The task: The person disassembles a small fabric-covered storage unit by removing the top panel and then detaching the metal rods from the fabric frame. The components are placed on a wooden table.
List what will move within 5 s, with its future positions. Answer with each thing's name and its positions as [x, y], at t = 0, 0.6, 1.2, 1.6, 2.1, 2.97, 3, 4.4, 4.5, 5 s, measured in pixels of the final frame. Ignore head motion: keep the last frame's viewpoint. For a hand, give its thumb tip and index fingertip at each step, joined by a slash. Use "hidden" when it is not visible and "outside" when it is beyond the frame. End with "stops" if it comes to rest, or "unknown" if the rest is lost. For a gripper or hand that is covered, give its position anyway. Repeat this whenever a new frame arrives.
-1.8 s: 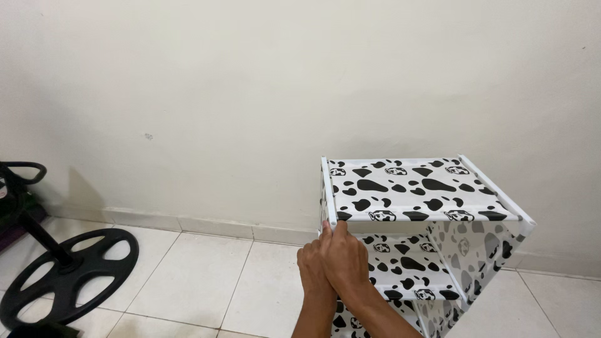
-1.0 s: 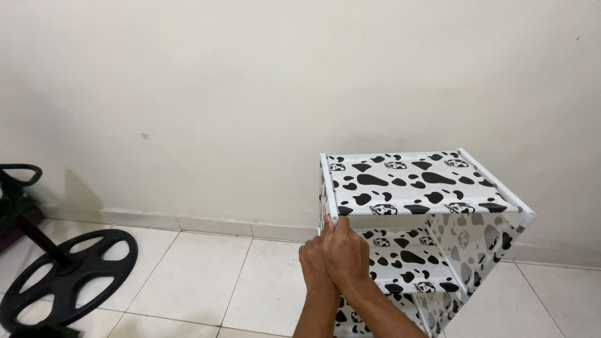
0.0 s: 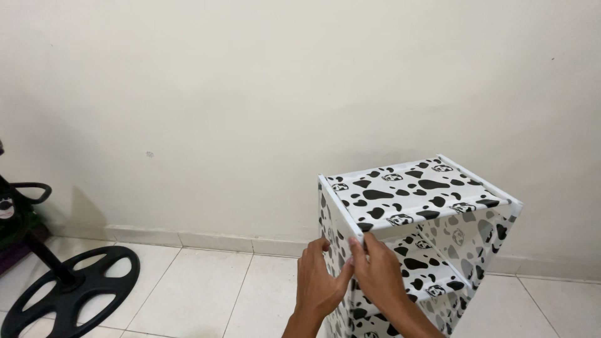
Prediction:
cow-print fabric panel with white end bars: [411, 192] [418, 194] [407, 189] [396, 190] [387, 187] [381, 183] [382, 183] [385, 185] stops
cow-print fabric storage rack: [413, 272] [400, 267] [391, 275] [386, 281] [383, 276] [371, 271] [370, 271] [376, 280] stops
left hand: [351, 260]/[328, 247] [332, 203]/[321, 191] [326, 217]/[330, 216] [326, 230]/[328, 226] [336, 236]/[339, 233] [340, 239]/[343, 236] [340, 239]/[343, 235] [347, 246]/[349, 244] [348, 246]/[351, 251] [355, 254]/[353, 264]
right hand: [351, 241]/[354, 252] [420, 259]/[409, 266] [454, 255]/[447, 269] [445, 275]/[451, 283] [455, 254]/[452, 255] [387, 241]/[392, 240] [377, 240]/[382, 242] [345, 236]/[341, 216] [351, 243]/[342, 236] [353, 259]/[359, 252]

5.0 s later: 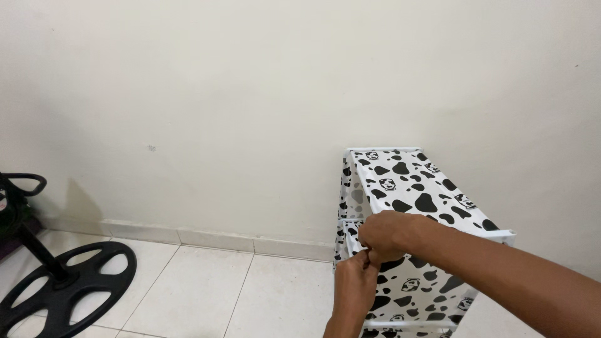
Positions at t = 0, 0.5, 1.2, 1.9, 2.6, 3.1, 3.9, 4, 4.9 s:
cow-print fabric panel with white end bars: [408, 189] [402, 184] [404, 184] [404, 176] [407, 188] [414, 195] [404, 199] [402, 200] [407, 192]
cow-print fabric storage rack: [402, 282] [393, 274] [390, 273] [396, 268] [403, 283] [400, 273] [385, 286] [383, 287] [399, 281]
left hand: [377, 257]/[373, 265] [369, 257]/[370, 257] [367, 260]/[371, 259] [379, 252]/[371, 244] [381, 246]/[376, 240] [431, 278]/[430, 262] [326, 242]/[310, 234] [301, 236]/[275, 227] [331, 250]/[327, 250]
right hand: [376, 262]/[381, 254] [377, 257]/[385, 250] [369, 259]/[386, 252] [361, 220]/[366, 210] [484, 220]/[481, 228] [495, 197]/[506, 201] [432, 236]/[407, 211] [433, 240]/[403, 213] [471, 218]/[448, 188]

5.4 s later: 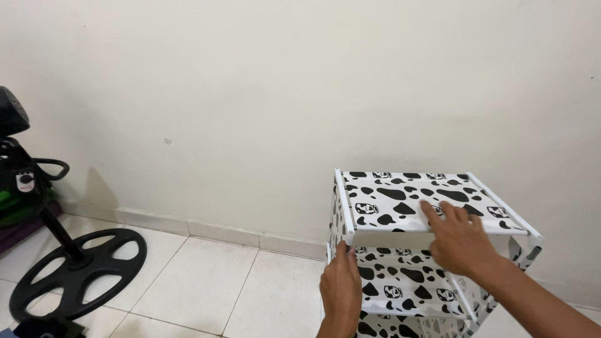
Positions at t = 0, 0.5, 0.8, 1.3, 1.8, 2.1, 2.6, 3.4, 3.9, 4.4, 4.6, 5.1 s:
cow-print fabric panel with white end bars: [421, 201] [414, 199] [415, 200] [410, 198] [417, 202] [414, 197] [417, 200] [397, 201] [378, 198] [379, 197] [391, 202] [404, 206]
cow-print fabric storage rack: [408, 284] [407, 297] [399, 294] [392, 289] [396, 296] [400, 293] [405, 285] [377, 278] [364, 288] [383, 295] [395, 300] [403, 318]
left hand: [351, 251]/[345, 246] [342, 255]/[339, 254] [342, 257]/[339, 252] [342, 256]/[339, 256] [345, 263]/[343, 263] [341, 260]/[336, 252] [355, 279]/[347, 272] [304, 207]/[304, 192] [290, 225]/[291, 215] [320, 256]/[316, 243] [341, 258]/[341, 248] [347, 268]/[355, 265]
right hand: [442, 242]/[424, 203] [348, 254]/[338, 242] [343, 253]/[342, 241] [342, 252]/[343, 246] [352, 258]/[347, 248] [331, 252]/[325, 229] [349, 231]/[350, 214] [369, 266]/[367, 243] [381, 272]/[376, 249] [431, 267]/[423, 239] [453, 266]/[450, 236] [357, 269]/[339, 256]

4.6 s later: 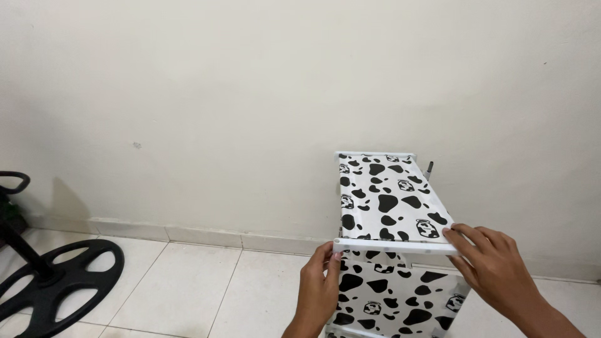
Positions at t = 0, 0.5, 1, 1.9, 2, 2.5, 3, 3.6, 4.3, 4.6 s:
cow-print fabric panel with white end bars: [387, 197] [399, 201] [403, 204] [411, 204] [412, 204] [415, 207] [387, 207] [343, 176] [385, 192] [417, 195]
cow-print fabric storage rack: [387, 291] [393, 307] [392, 305] [396, 297] [397, 298] [395, 307] [390, 296] stops
left hand: [337, 252]/[337, 243] [343, 262]/[351, 259] [344, 267]/[350, 263] [347, 268]/[355, 259] [348, 267]/[354, 259] [353, 279]/[359, 260] [338, 195]/[348, 198] [336, 188]/[333, 179] [368, 205]/[362, 203] [341, 275]/[341, 273]
right hand: [448, 260]/[445, 230] [352, 263]/[335, 250] [345, 267]/[354, 260] [346, 269]/[360, 254] [349, 268]/[361, 252] [335, 276]/[357, 266] [343, 320]/[359, 311] [477, 215]/[477, 215] [486, 231]/[464, 231] [520, 237]/[492, 229]

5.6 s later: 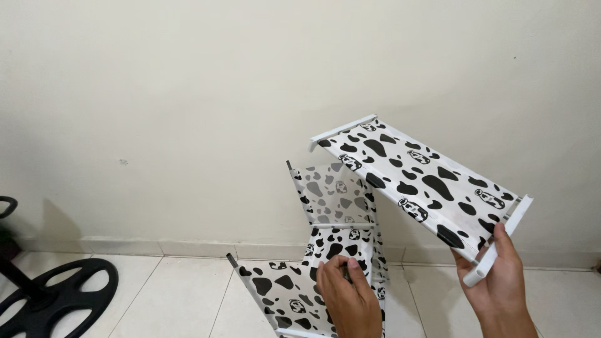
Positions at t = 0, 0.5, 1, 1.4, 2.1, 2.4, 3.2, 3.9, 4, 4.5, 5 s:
cow-print fabric panel with white end bars: [419, 184] [422, 156] [410, 157] [401, 172] [411, 183] [415, 181] [429, 199] [548, 217] [571, 219] outside outside
cow-print fabric storage rack: [329, 268] [346, 281] [354, 297] [356, 294] [348, 275] [375, 277] stops
left hand: [352, 262]/[348, 261] [394, 304]/[398, 317] [373, 330]/outside [315, 313]/[320, 330] [279, 214]/[282, 224] [284, 197]/[275, 199] [329, 192]/[333, 208] [405, 195]/[406, 216] [416, 193]/[417, 216] [473, 187]/[472, 223] outside
right hand: [501, 226]/[480, 214] [502, 196]/[480, 182] [486, 188]/[465, 178] [482, 199]/[463, 193] [499, 214]/[480, 212] [513, 214]/[491, 211] [548, 229]/[521, 238] outside outside outside unknown

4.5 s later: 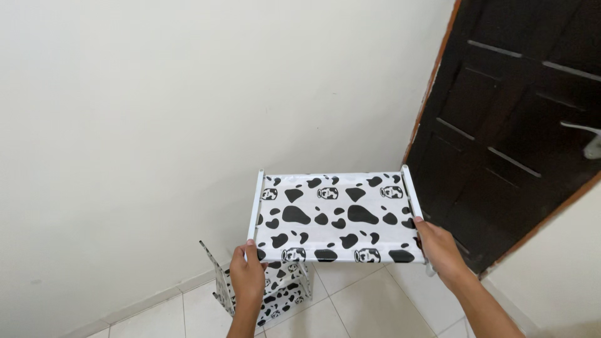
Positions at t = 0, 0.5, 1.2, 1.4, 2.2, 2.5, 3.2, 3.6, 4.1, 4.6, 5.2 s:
cow-print fabric panel with white end bars: [333, 217] [406, 264] outside outside outside outside outside outside outside stops
left hand: [249, 240]/[259, 252] [304, 257]/[310, 271] outside outside outside outside outside outside outside outside outside
right hand: [417, 218]/[408, 237] [525, 325]/outside outside outside outside outside outside outside outside outside outside

